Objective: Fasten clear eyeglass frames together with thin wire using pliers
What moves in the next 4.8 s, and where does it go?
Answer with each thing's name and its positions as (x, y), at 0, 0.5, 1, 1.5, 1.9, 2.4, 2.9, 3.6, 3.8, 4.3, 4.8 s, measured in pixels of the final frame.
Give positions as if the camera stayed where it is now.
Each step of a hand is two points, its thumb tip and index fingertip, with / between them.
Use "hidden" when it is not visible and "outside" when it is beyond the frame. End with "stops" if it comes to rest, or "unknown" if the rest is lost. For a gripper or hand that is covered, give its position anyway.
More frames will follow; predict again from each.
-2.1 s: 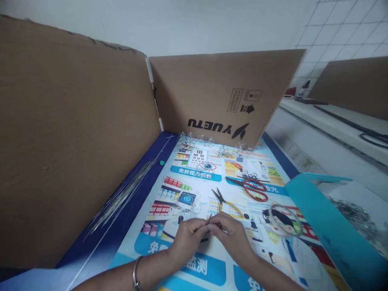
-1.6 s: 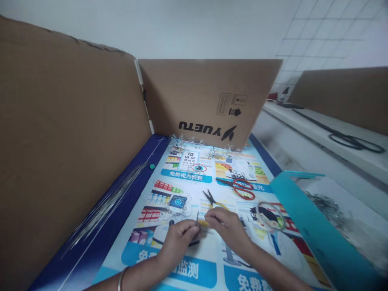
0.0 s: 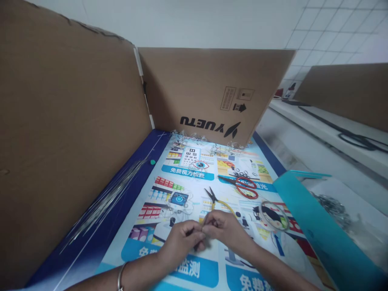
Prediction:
bunch of short wire pieces: (201, 232) (203, 229) (208, 232) (212, 230) (209, 230) (198, 225) (190, 219) (198, 233) (197, 236) (193, 235) (194, 229)
left hand: (206, 233)/(204, 240) (207, 231)/(203, 241) (208, 237)/(204, 245) (205, 235)/(210, 225) (209, 240)/(213, 242) (199, 233)/(201, 237) (190, 229)/(188, 239) (197, 241)/(194, 247) (197, 242)/(193, 248) (191, 234)/(189, 247) (189, 233)/(189, 247)
right hand: (204, 228)/(205, 229) (204, 223)/(206, 229) (211, 217)/(215, 227) (221, 211)/(221, 221) (215, 218)/(215, 227) (205, 253)/(207, 257) (208, 245)/(210, 250) (248, 206)/(247, 210) (202, 231)/(200, 232) (196, 226)/(199, 237) (197, 226)/(199, 237)

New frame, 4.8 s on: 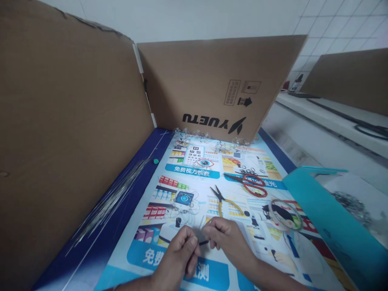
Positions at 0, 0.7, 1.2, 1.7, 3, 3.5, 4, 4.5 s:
bunch of short wire pieces: (201, 230) (201, 230) (201, 230) (200, 234) (201, 240) (203, 236) (213, 257) (213, 257)
left hand: (196, 234)/(196, 249) (197, 233)/(194, 247) (199, 236)/(195, 248) (201, 237)/(195, 249) (200, 236)/(196, 250) (198, 237)/(193, 249) (198, 259)/(200, 262) (195, 265)/(200, 262)
right hand: (204, 227)/(207, 239) (206, 223)/(206, 239) (204, 227)/(206, 239) (203, 229)/(205, 238) (204, 229)/(206, 239) (208, 229)/(210, 236) (229, 243)/(232, 249) (215, 262)/(216, 266)

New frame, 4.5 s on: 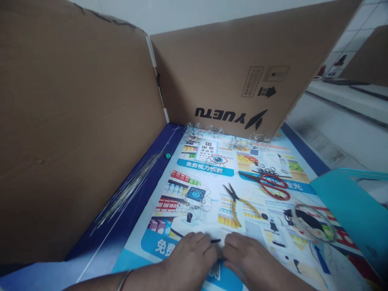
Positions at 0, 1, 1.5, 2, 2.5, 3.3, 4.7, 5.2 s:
clear eyeglass frame: (197, 205) (197, 205) (213, 196) stops
left hand: (205, 262)/(211, 259) (210, 231)/(211, 238) (207, 191)/(210, 195) (207, 190)/(211, 195) (217, 187)/(216, 188) (221, 188)/(216, 188) (216, 186)/(216, 188) (219, 185)/(215, 187)
right hand: (227, 261)/(227, 265) (237, 231)/(236, 240) (229, 193)/(226, 199) (225, 193)/(222, 197) (220, 185)/(222, 188) (221, 184)/(223, 188) (219, 185)/(221, 188) (224, 184)/(221, 186)

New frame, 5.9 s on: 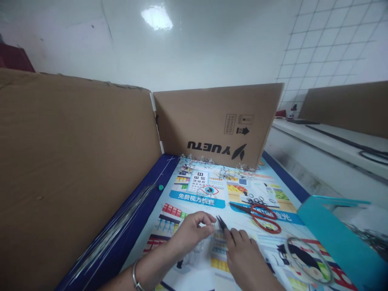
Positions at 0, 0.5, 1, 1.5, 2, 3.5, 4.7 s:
yellow-handled pliers: (227, 232) (229, 231) (232, 237) (233, 235) (232, 239) (231, 242) (231, 249)
clear eyeglass frame: (210, 235) (217, 245) (213, 239) (207, 230) (204, 230) (204, 237) (204, 242)
single short thin wire: (215, 229) (214, 227) (214, 225) (213, 222) (208, 224) (210, 231) (212, 236)
left hand: (215, 229)/(211, 230) (224, 242)/(219, 240) (220, 229)/(213, 231) (209, 214)/(206, 221) (207, 212)/(202, 218) (211, 221)/(207, 221) (209, 232)/(214, 236)
right hand: (234, 248)/(225, 230) (236, 245)/(225, 228) (237, 244)/(230, 237) (236, 240)/(232, 232) (234, 241)/(230, 231) (244, 245)/(229, 235) (232, 253)/(225, 244)

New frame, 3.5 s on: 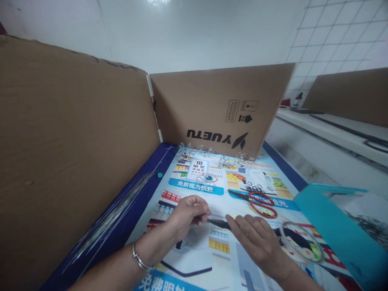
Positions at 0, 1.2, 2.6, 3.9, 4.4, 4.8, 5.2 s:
yellow-handled pliers: (229, 226) (229, 233) (222, 225) (223, 232) (226, 235) (226, 235) (223, 231)
single short thin wire: (209, 216) (211, 220) (201, 216) (205, 216) (208, 219) (208, 219) (205, 216)
left hand: (210, 207)/(206, 207) (208, 217)/(213, 220) (205, 206)/(204, 214) (206, 208)/(205, 216) (208, 211)/(207, 221) (209, 211)/(207, 221) (206, 207)/(203, 215)
right hand: (242, 229)/(228, 219) (230, 236)/(223, 228) (232, 225)/(219, 218) (227, 233)/(220, 224) (223, 239)/(217, 234) (222, 238)/(220, 242) (224, 234)/(221, 224)

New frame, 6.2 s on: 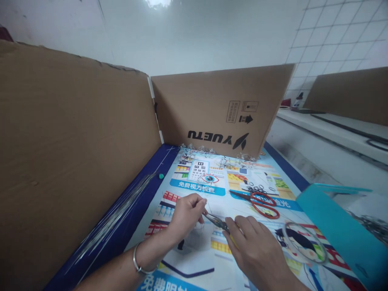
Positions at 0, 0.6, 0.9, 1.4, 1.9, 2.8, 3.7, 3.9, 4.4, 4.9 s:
yellow-handled pliers: (226, 227) (226, 226) (228, 224) (227, 224) (227, 223) (225, 222) (226, 224) (238, 222) (248, 213) (246, 211)
left hand: (205, 200)/(205, 211) (207, 200)/(206, 210) (208, 201)/(206, 210) (208, 200)/(205, 209) (208, 201)/(206, 209) (209, 199)/(209, 198) (210, 200)/(211, 203) (213, 201)/(210, 204) (235, 218)/(239, 220) outside/(206, 278)
right hand: (229, 230)/(226, 221) (230, 228)/(227, 220) (230, 226)/(228, 218) (233, 227)/(227, 217) (229, 226)/(227, 218) (231, 225)/(226, 215) (227, 227)/(225, 219) (233, 224)/(232, 215) (242, 211)/(239, 206) (239, 211)/(238, 207)

